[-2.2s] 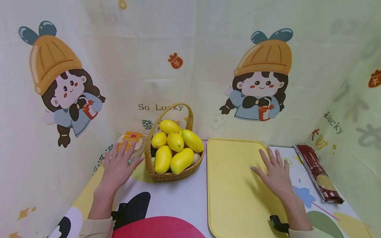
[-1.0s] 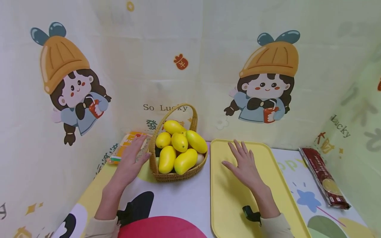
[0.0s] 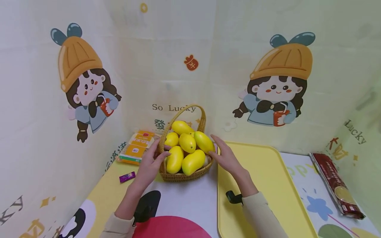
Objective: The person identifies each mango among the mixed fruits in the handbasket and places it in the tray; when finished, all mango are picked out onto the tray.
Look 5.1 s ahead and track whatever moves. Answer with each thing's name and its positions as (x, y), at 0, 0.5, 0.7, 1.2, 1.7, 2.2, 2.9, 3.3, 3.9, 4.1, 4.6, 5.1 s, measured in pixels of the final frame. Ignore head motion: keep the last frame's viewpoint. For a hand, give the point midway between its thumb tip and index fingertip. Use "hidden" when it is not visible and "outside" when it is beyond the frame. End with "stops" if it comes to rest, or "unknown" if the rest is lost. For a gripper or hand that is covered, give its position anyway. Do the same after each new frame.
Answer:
yellow mango: (204, 142) (204, 142) (204, 141) (222, 142) (234, 150) stops
right hand: (210, 144) (207, 145) (208, 144) (225, 145) (241, 153) (242, 153) (235, 148) (223, 148) (200, 157) (196, 159) (195, 163) (193, 165)

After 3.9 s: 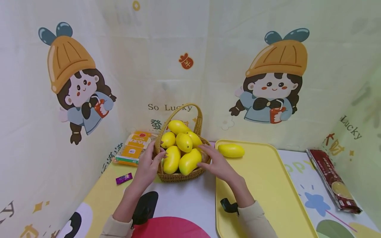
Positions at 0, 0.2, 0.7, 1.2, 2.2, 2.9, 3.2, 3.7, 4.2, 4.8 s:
yellow mango: (190, 161) (190, 162) (190, 163) (190, 164) (206, 157) (229, 150) (238, 149) (252, 153) (257, 158) (261, 155)
right hand: (197, 157) (193, 158) (192, 163) (190, 165) (206, 159) (231, 152) (241, 151) (256, 154) (263, 159) (265, 157)

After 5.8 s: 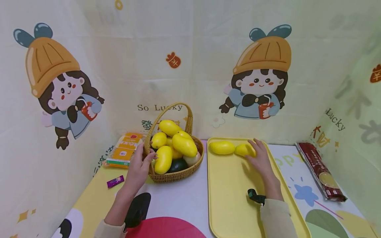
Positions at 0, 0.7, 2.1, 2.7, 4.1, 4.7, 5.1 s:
yellow mango: (185, 145) (185, 145) (182, 145) (182, 147) (214, 148) (220, 157) (220, 158)
right hand: (249, 150) (233, 147) (181, 148) (182, 149) (216, 149) (223, 159) (223, 159)

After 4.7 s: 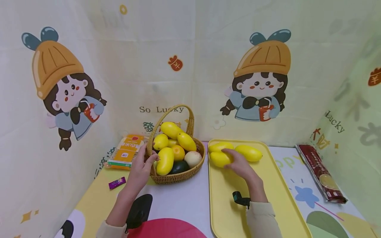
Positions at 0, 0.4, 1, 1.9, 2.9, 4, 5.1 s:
yellow mango: (165, 161) (165, 161) (165, 161) (165, 161) (165, 161) (164, 161) (188, 153)
right hand: (224, 160) (224, 160) (226, 159) (224, 154) (183, 158) (164, 164) (184, 156)

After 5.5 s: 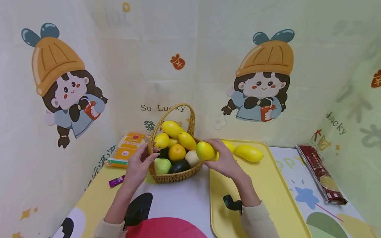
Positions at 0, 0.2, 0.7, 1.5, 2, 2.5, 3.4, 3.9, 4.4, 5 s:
yellow mango: (207, 151) (218, 152) (243, 148) (250, 161) stops
right hand: (203, 154) (216, 153) (243, 151) (254, 164) (256, 161) (256, 158) (216, 153) (191, 144) (182, 140) (185, 141)

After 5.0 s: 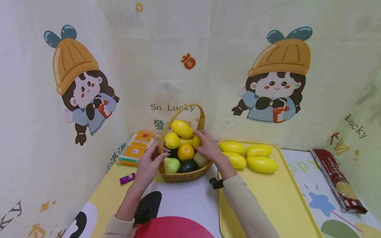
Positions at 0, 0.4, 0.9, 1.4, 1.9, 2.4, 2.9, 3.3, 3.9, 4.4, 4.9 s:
yellow mango: (197, 140) (202, 142) (213, 146) (226, 151) (247, 160) (262, 169) (269, 176) stops
right hand: (194, 141) (201, 142) (214, 147) (231, 152) (251, 159) (268, 167) (275, 174) (275, 173) (271, 165) (240, 160) (202, 149)

